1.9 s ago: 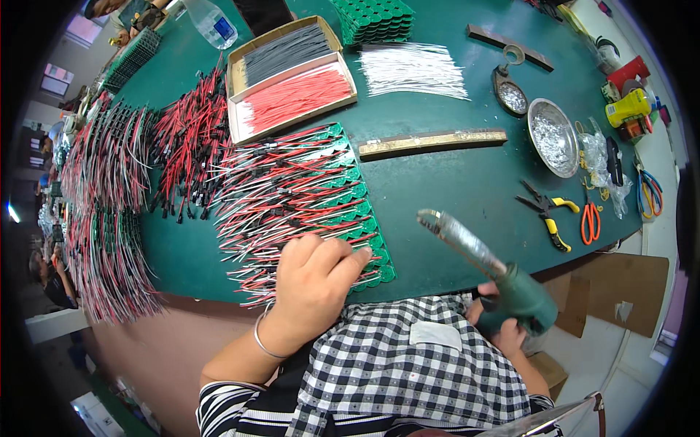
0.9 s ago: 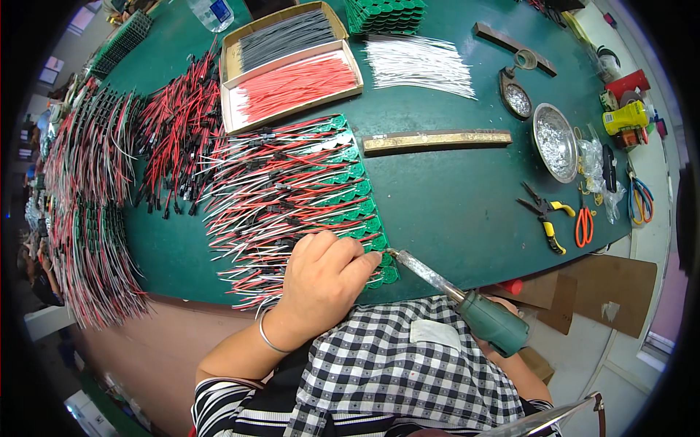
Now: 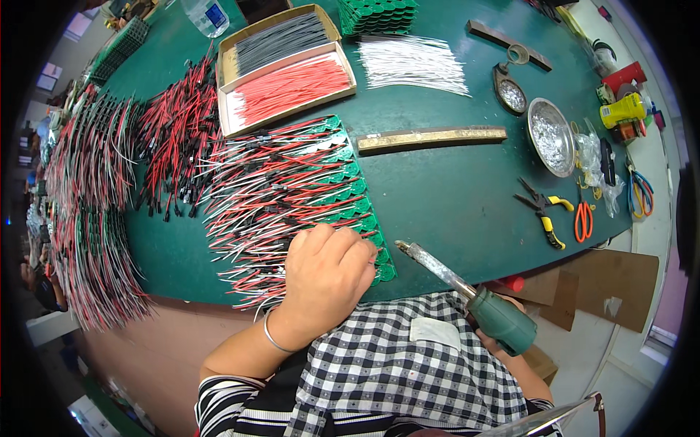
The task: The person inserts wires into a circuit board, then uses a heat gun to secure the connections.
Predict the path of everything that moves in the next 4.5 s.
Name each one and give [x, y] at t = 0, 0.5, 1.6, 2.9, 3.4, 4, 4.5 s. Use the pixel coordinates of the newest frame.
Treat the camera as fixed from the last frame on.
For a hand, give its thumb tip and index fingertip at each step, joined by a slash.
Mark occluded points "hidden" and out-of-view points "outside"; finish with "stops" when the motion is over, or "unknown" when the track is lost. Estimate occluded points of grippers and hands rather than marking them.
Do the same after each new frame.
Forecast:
green soldering gun: [494, 315] [486, 314] [503, 320] [498, 325] [490, 325] [484, 327] [537, 298]
left hand: [362, 259]/[366, 257] [363, 258]/[367, 258] [364, 279]/[374, 266] [366, 274]/[375, 270] [371, 267]/[374, 269] [372, 267]/[374, 268] unknown
right hand: [467, 328]/[474, 303] [465, 331]/[464, 313] [474, 334]/[479, 317] [473, 336]/[476, 321] [471, 338]/[472, 322] [465, 339]/[468, 322] [524, 317]/[511, 277]

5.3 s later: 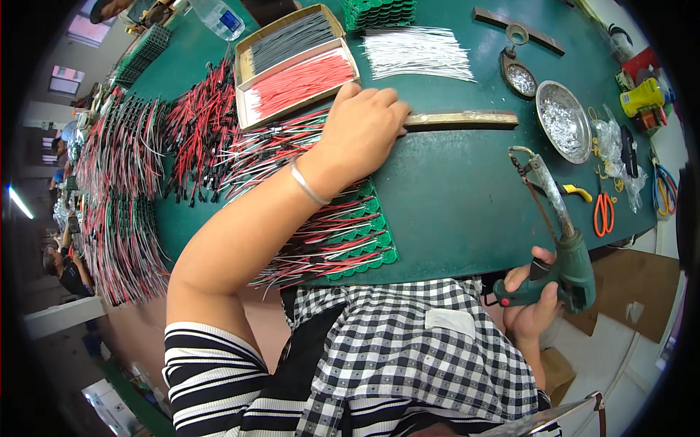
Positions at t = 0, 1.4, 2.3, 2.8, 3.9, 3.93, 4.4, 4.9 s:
green soldering gun: [573, 264] [558, 231] [557, 230] [565, 204] [570, 216] [573, 218] [568, 215] [567, 208]
green circuit board panel with attached wires: [323, 213] [335, 240] [356, 263] [335, 240] [329, 234] [329, 234] [329, 234] [330, 242]
pile of red and black connector wires: [202, 131] [202, 131] [202, 131] [202, 131] [236, 139] [237, 136] [234, 143] [206, 155]
long worn yellowish bar: [454, 119] [472, 124] stops
left hand: [402, 132]/[406, 115] [346, 209]/[345, 194] [356, 270]/[350, 224] [317, 235]/[319, 201] [223, 104]/[217, 102] [225, 106]/[219, 103] [228, 77]/[220, 66] [316, 219]/[309, 207]
right hand: [553, 286]/[544, 248] [542, 254]/[528, 227] [538, 245]/[539, 215] [553, 228]/[544, 199] [556, 235]/[553, 209] [556, 236]/[553, 211] [553, 232]/[550, 206] [551, 228]/[548, 199]

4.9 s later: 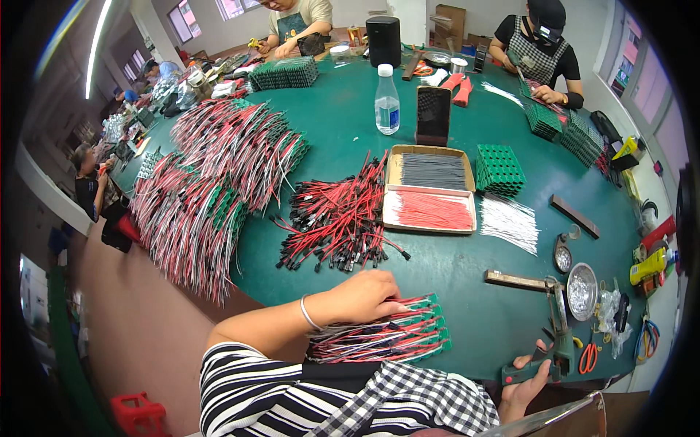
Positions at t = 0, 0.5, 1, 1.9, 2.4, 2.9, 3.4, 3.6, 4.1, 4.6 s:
green soldering gun: [563, 349] [563, 350] [563, 359] [564, 357] [560, 359] [557, 365] [560, 364] [564, 352] [566, 343] [559, 344]
green circuit board panel with attached wires: [385, 330] [380, 325] [305, 97] [340, 139] stops
bare green circuit board panel: [500, 165] [500, 165] [500, 165] [500, 165] [500, 165] [500, 172] [475, 274] [447, 288] [442, 308] [448, 296]
left hand: [400, 310]/[394, 299] [389, 322]/[400, 288] [338, 130]/[334, 132] [369, 173]/[362, 159] [396, 171]/[396, 154] [490, 194]/[510, 149] [448, 296]/[494, 243] [429, 319]/[465, 270] [435, 373]/[462, 337] [431, 363]/[465, 324]
right hand: [548, 360]/[552, 342] [549, 362]/[551, 343] [549, 368]/[552, 350] [549, 369]/[552, 351] [546, 369]/[549, 351] [544, 374]/[547, 353] [546, 373]/[549, 351] [550, 363]/[552, 341] [552, 353]/[554, 334] [545, 356]/[548, 336]

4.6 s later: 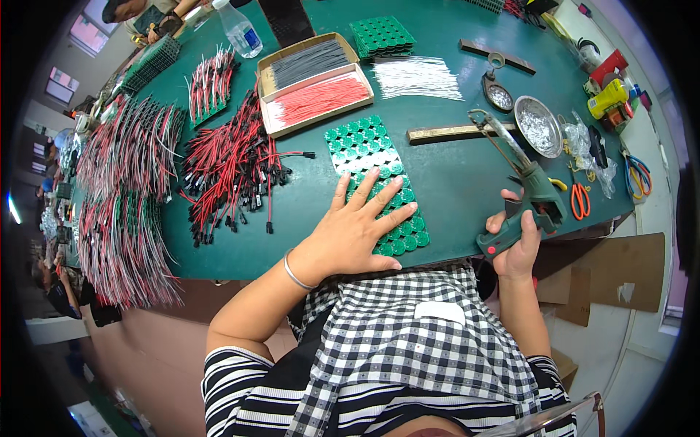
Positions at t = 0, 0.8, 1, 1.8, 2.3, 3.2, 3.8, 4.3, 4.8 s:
green soldering gun: [539, 192] [557, 170] [549, 172] [536, 160] [543, 164] [524, 156] [503, 144] [668, 173] [615, 172]
small bunch of red wires: hidden hidden hidden [325, 106] [325, 107] [293, 191] [312, 176] [318, 161] [287, 152]
left hand: [396, 264]/[411, 204] [331, 117]/[336, 104] [320, 78]/[322, 73] [342, 96]/[338, 98] [344, 91]/[344, 95] [310, 198]/[322, 182] [338, 185]/[348, 175] [332, 160]/[344, 156] [308, 156]/[316, 145]
right hand: [528, 210]/[520, 186] [545, 189]/[536, 166] [540, 189]/[530, 166] [530, 185]/[516, 164] [533, 186]/[520, 164] [510, 179]/[500, 157] [464, 165]/[473, 138] [652, 178]/[662, 160] unknown

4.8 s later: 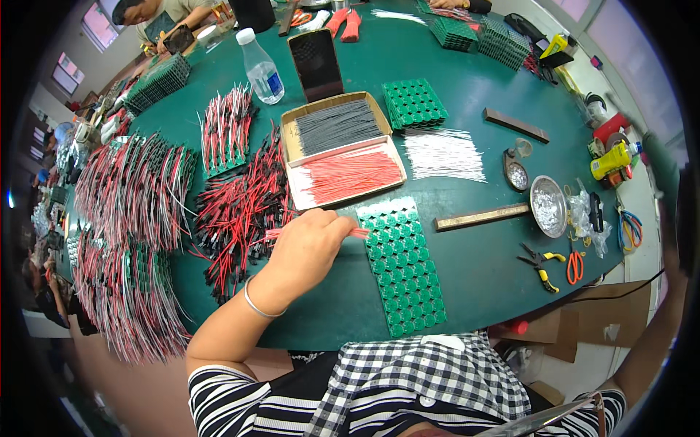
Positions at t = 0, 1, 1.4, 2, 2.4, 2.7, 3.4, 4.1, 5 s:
green soldering gun: [608, 259] [461, 265] [456, 266] [470, 260] [456, 266] [458, 264] [468, 276] [458, 277] [469, 290]
small bunch of red wires: [318, 233] [313, 233] [313, 233] [313, 233] [314, 232] [313, 232] [314, 241] [316, 242] [316, 252]

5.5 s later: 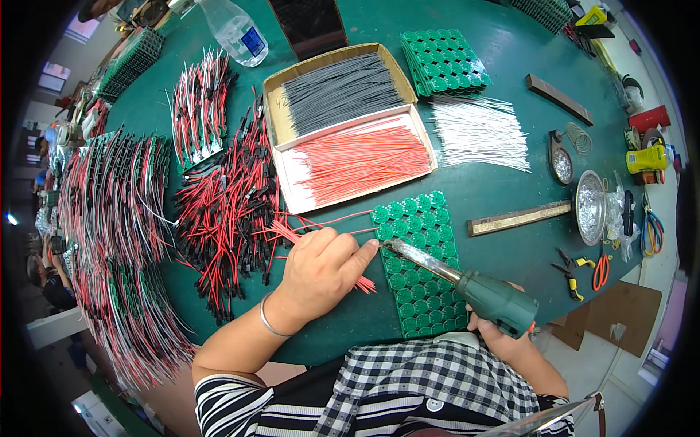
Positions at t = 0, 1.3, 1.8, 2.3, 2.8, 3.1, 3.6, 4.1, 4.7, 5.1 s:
green soldering gun: [490, 298] [493, 311] [508, 312] [509, 314] [529, 307] [529, 309] [537, 286] [556, 272] [534, 279] [501, 288]
small bunch of red wires: [323, 257] [326, 272] [326, 271] [325, 273] [265, 300] [285, 284] [378, 279] [363, 125] [409, 284] [405, 308]
left hand: [360, 264]/[372, 246] [362, 275]/[375, 261] [363, 274]/[374, 260] [362, 273]/[372, 259] [240, 265]/[295, 251] [316, 269]/[323, 227] [380, 290]/[391, 267] [376, 122]/[375, 118] [416, 281]/[422, 275] [424, 301]/[430, 298]
right hand: [469, 322]/[477, 293] [470, 336]/[472, 315] [474, 333]/[475, 316] [481, 331]/[481, 316] [504, 331]/[500, 298] [508, 333]/[504, 298] [517, 317]/[513, 279] [540, 296]/[537, 265] [515, 308]/[513, 263] [479, 321]/[476, 277]

